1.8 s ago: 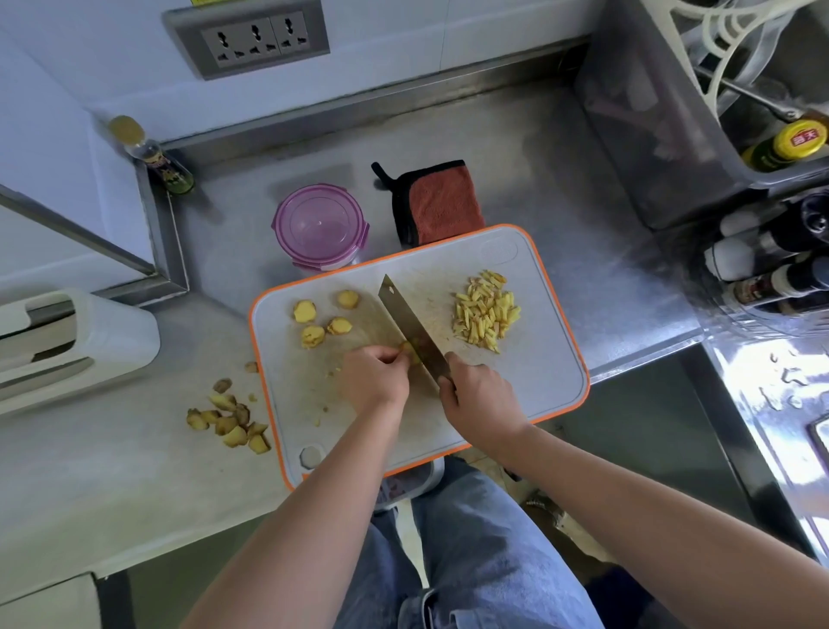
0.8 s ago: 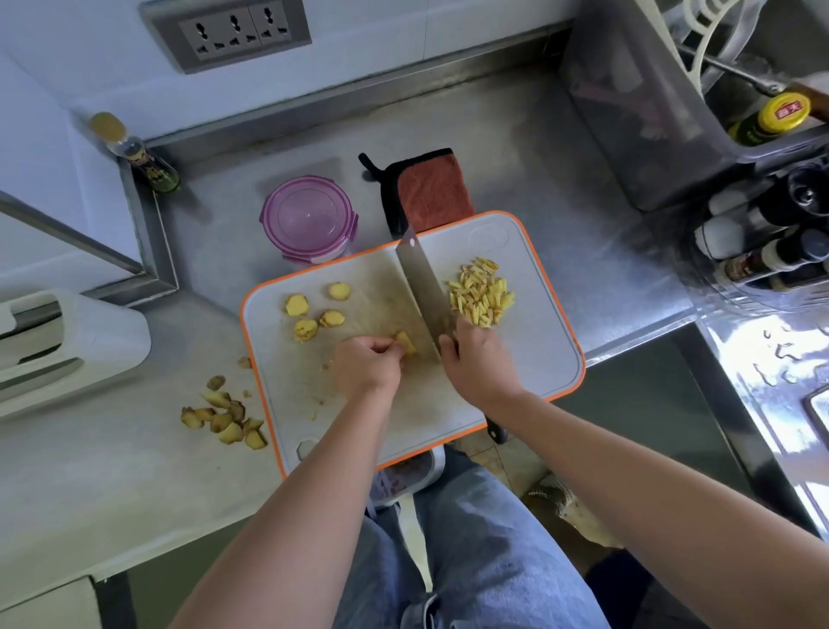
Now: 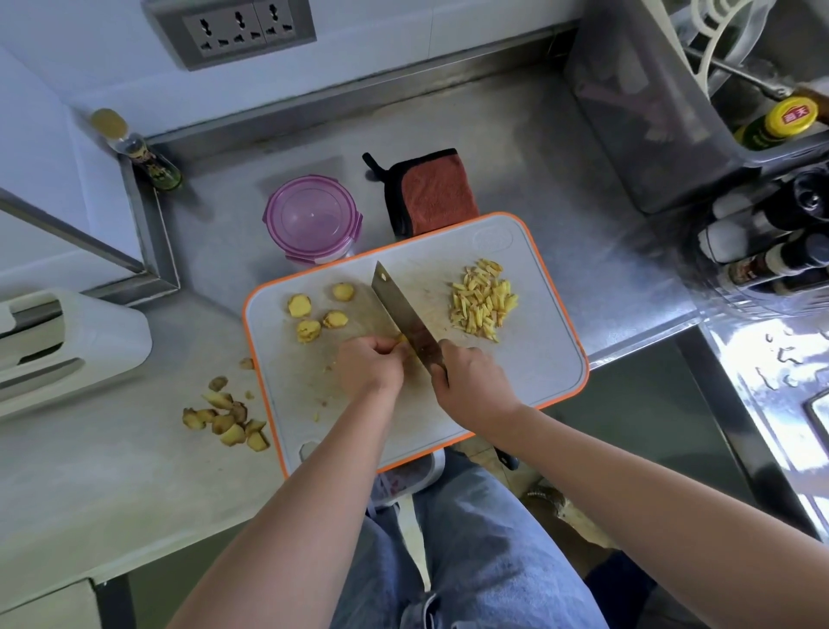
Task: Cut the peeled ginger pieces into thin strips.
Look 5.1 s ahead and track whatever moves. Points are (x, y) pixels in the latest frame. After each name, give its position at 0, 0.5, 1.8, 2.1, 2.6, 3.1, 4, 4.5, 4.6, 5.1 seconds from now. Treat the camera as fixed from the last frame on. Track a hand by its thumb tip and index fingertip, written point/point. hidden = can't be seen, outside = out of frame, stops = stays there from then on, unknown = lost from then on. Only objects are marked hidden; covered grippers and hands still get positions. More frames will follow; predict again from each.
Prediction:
steel cleaver with black handle: (411, 323) (422, 298) (414, 300) (409, 313) (408, 311) (401, 310) (419, 329) (465, 298) (462, 292) (426, 281)
left hand: (407, 341)/(405, 345) (405, 343)/(404, 347) (404, 345)/(401, 347) (400, 345)/(402, 347) (400, 342)/(405, 349) (401, 344)/(404, 348) (374, 349)/(386, 354) (375, 350)/(382, 350) (366, 347)/(371, 347) (334, 311)/(326, 306)
right hand: (436, 360)/(445, 364) (438, 341)/(446, 346) (431, 343)/(442, 356) (430, 351)/(438, 355) (428, 353)/(441, 369) (421, 352)/(430, 360) (441, 362)/(453, 375) (482, 334)/(485, 343) (480, 328)/(475, 337) (436, 314)/(434, 320)

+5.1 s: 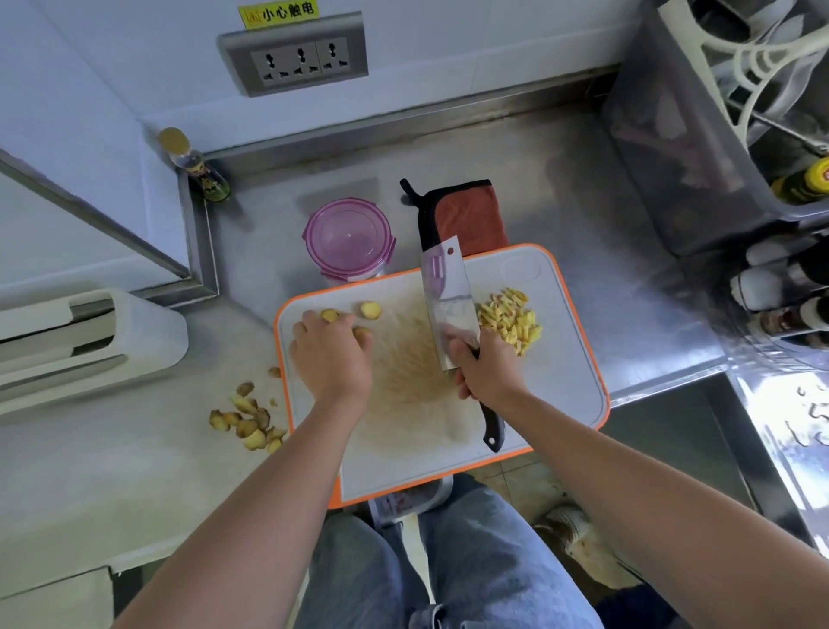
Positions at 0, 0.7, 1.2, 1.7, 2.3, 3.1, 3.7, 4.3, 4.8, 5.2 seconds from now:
steel cleaver with black handle: (452, 306) (458, 303) (455, 332) (448, 332) (446, 334) (445, 323) (437, 334) (437, 329) (433, 334) (439, 326)
peeled ginger piece: (359, 333) (423, 346) (433, 357) (435, 361) stops
left hand: (361, 329)/(353, 322) (436, 339)/(423, 339) (429, 352)/(426, 341) (428, 371)/(430, 356) (437, 360)/(435, 364) (434, 363)/(434, 365) stops
right hand: (459, 339)/(456, 345) (468, 341)/(470, 346) (474, 370)/(489, 378) (467, 372)/(475, 372) (466, 370)/(475, 374) (464, 363)/(474, 372) (458, 373)/(467, 382) (459, 369)/(469, 382) (453, 373)/(464, 385) (459, 365)/(469, 380)

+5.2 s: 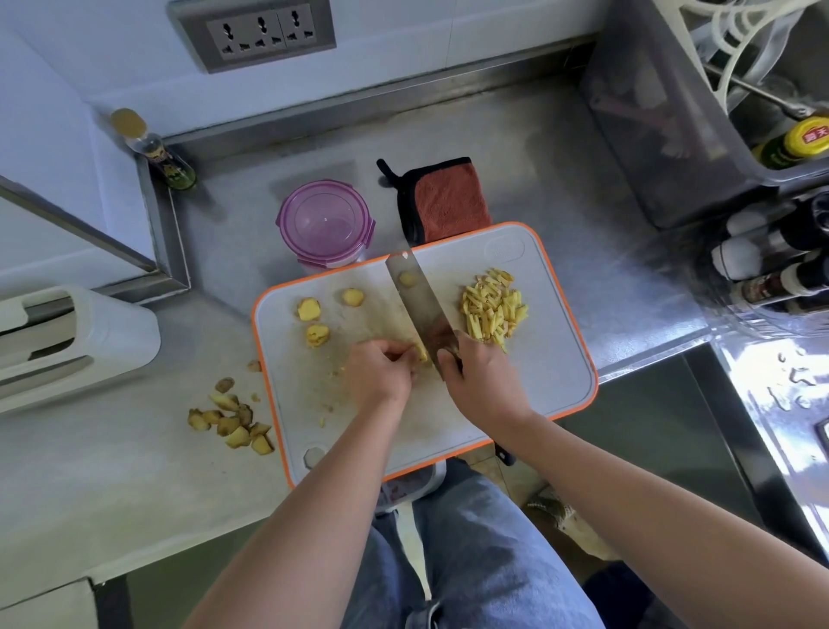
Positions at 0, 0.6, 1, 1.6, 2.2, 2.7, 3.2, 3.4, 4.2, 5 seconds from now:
steel cleaver with black handle: (424, 310) (418, 318) (427, 306) (422, 326) (418, 311) (418, 323) (411, 316) (436, 305) (466, 300) (431, 298)
left hand: (416, 349)/(417, 351) (419, 350)/(420, 349) (414, 346)/(419, 347) (415, 347)/(421, 349) (411, 351)/(415, 349) (412, 349)/(417, 347) (412, 348)/(413, 347) (416, 348)/(418, 349) (355, 343)/(362, 337) (353, 296)/(352, 292)
right hand: (446, 349)/(457, 364) (437, 359)/(448, 371) (444, 347)/(453, 360) (444, 367)/(457, 382) (439, 351)/(452, 366) (438, 366)/(453, 382) (433, 358)/(443, 371) (451, 346)/(457, 356) (480, 338)/(478, 344) (447, 332)/(461, 349)

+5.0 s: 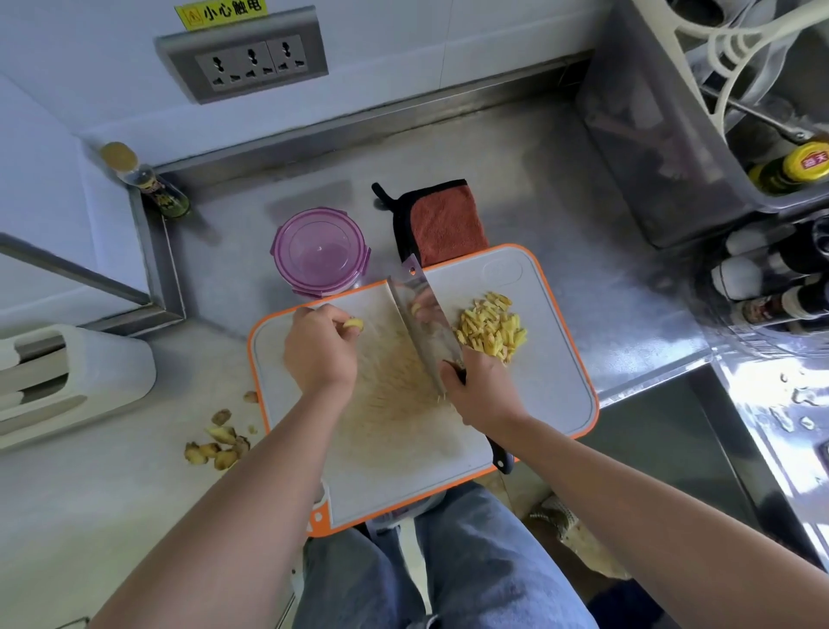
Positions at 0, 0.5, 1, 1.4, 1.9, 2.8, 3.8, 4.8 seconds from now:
steel cleaver with black handle: (429, 327) (428, 347) (423, 354) (425, 340) (421, 356) (414, 353) (407, 345) (406, 346)
peeled ginger piece: (352, 323) (419, 385) (420, 387) (419, 383) (418, 385) stops
left hand: (350, 323)/(349, 320) (419, 375)/(411, 380) (418, 378)/(414, 383) (420, 378)/(414, 383) (418, 378)/(415, 385) (418, 378)/(415, 382) (413, 376)/(411, 382) (408, 377)/(409, 381)
right hand: (445, 360)/(460, 379) (451, 382)/(467, 393) (452, 388)/(469, 400) (447, 376)/(461, 389) (450, 391)/(463, 401) (441, 391)/(452, 400) (434, 384)/(443, 392) (431, 385)/(440, 391)

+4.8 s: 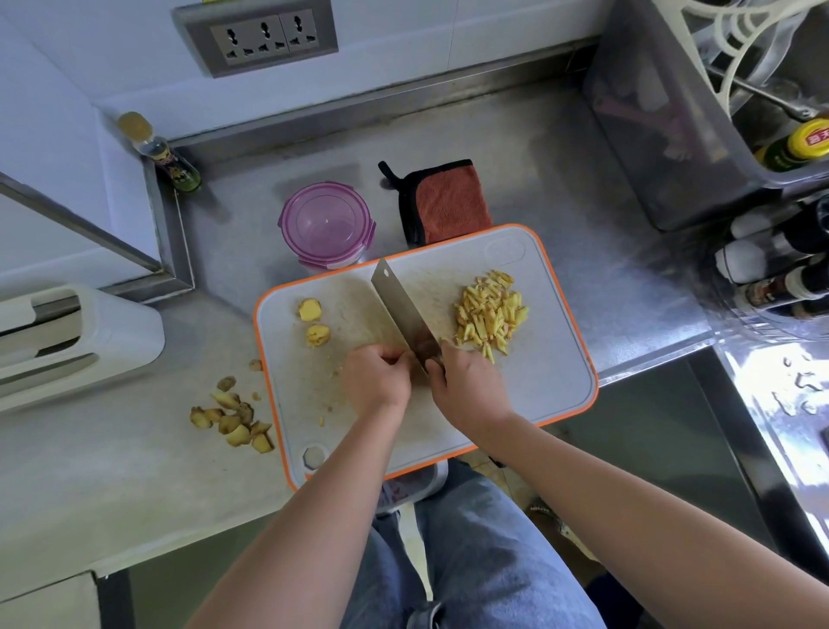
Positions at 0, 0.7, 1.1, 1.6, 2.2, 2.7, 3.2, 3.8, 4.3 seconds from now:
steel cleaver with black handle: (408, 318) (415, 332) (410, 316) (413, 327) (449, 301) (477, 295) (427, 298) (434, 298) (427, 319)
peeled ginger piece: (308, 310) (308, 310) (308, 310) (308, 310) (308, 310) (308, 310) (309, 308) (388, 332) (401, 355)
left hand: (409, 350)/(410, 354) (408, 351)/(409, 350) (409, 354)/(412, 354) (406, 353)/(412, 356) (412, 344)/(414, 352) (354, 337)/(354, 336) (306, 306)/(299, 292) (391, 340)/(388, 329) (404, 369)/(392, 350)
right hand: (432, 356)/(441, 364) (438, 370)/(450, 382) (429, 352)/(440, 365) (436, 369)/(450, 385) (463, 341)/(464, 348) (487, 332)/(491, 347) (438, 333)/(449, 354) (447, 337)/(451, 348) (448, 357)/(457, 366)

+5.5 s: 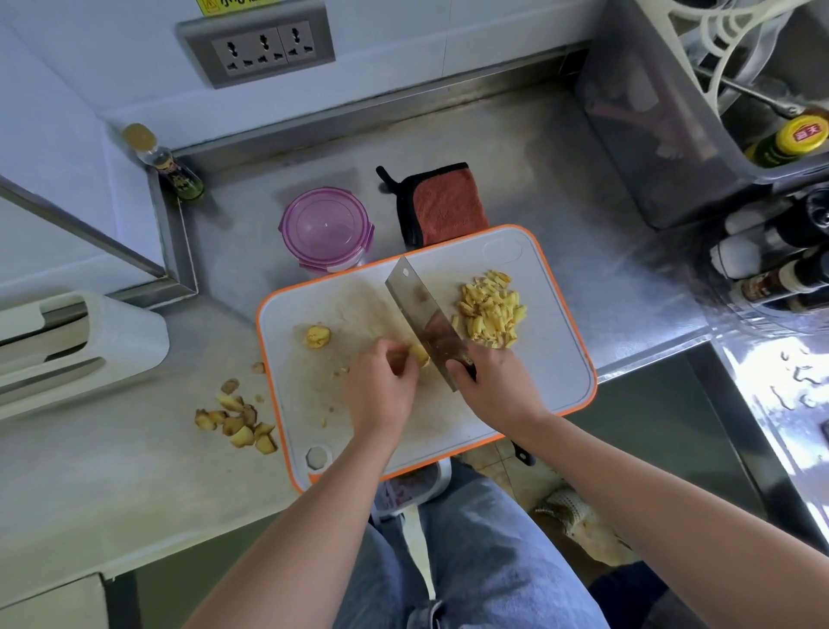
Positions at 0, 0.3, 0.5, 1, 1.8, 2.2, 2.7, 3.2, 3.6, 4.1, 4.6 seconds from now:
steel cleaver with black handle: (427, 320) (426, 324) (420, 325) (429, 307) (413, 322) (420, 333) (425, 304) (417, 327) (413, 317) (407, 320) (422, 311)
right hand: (452, 359)/(470, 371) (452, 360)/(467, 370) (445, 360)/(457, 370) (450, 344)/(463, 360) (439, 358)/(450, 366) (445, 369)/(456, 375) (445, 339)/(461, 354) (442, 361)/(457, 374) (437, 358)/(452, 370) (434, 357)/(443, 363) (446, 347)/(463, 363)

